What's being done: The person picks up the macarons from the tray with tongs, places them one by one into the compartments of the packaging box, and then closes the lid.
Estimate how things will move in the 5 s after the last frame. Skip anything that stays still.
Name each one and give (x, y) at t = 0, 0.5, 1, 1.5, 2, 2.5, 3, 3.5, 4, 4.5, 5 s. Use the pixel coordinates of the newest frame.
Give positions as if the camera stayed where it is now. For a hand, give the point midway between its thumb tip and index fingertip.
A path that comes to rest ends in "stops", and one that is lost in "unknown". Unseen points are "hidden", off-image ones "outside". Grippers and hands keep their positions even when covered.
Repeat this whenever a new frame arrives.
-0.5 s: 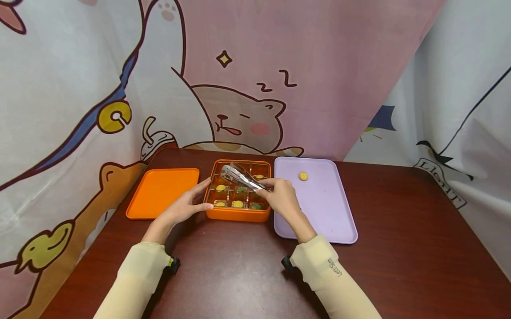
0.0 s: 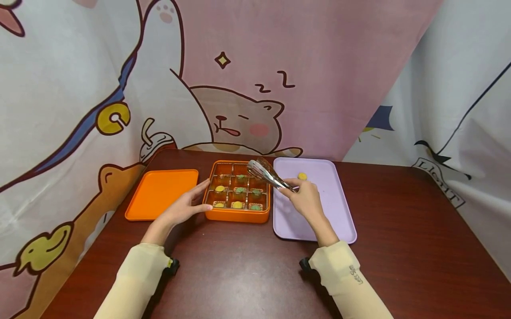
metal tongs: (270, 177) (297, 176) (311, 179) (315, 182) (314, 184) (312, 183) (305, 179) (293, 172) (269, 168) (250, 168) (243, 171)
yellow macaron: (302, 175) (302, 175) (302, 175) (302, 175) (302, 175) (302, 173) (294, 168) (279, 161) (255, 158) (235, 160) (228, 165)
right hand: (286, 184) (311, 185) (325, 187) (328, 191) (328, 194) (327, 194) (321, 189) (308, 182) (285, 177) (264, 177) (256, 178)

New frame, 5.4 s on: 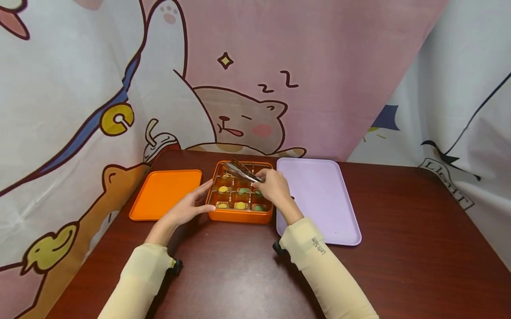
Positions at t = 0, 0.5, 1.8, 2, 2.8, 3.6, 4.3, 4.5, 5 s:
metal tongs: (245, 173) (246, 172) (255, 181) (268, 186) (340, 207) (355, 214) (362, 219) stops
right hand: (259, 180) (260, 180) (269, 188) (283, 194) (354, 214) (369, 221) (349, 198) (327, 191) (254, 189)

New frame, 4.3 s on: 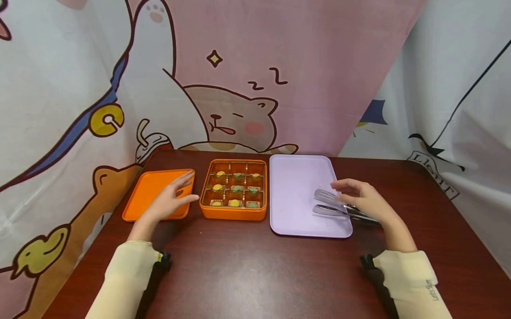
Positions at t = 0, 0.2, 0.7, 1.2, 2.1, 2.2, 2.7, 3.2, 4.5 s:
orange box lid: (158, 194) (158, 194) (158, 194) (158, 194) (159, 197) (158, 197) (161, 184) (197, 171) (230, 173)
left hand: (201, 184) (189, 183) (157, 187) (141, 197) (129, 210) (127, 210) (129, 198) (165, 180) (200, 163)
right hand: (339, 192) (317, 186) (246, 186) (196, 207) (189, 219) (187, 217) (197, 199) (234, 182) (272, 167)

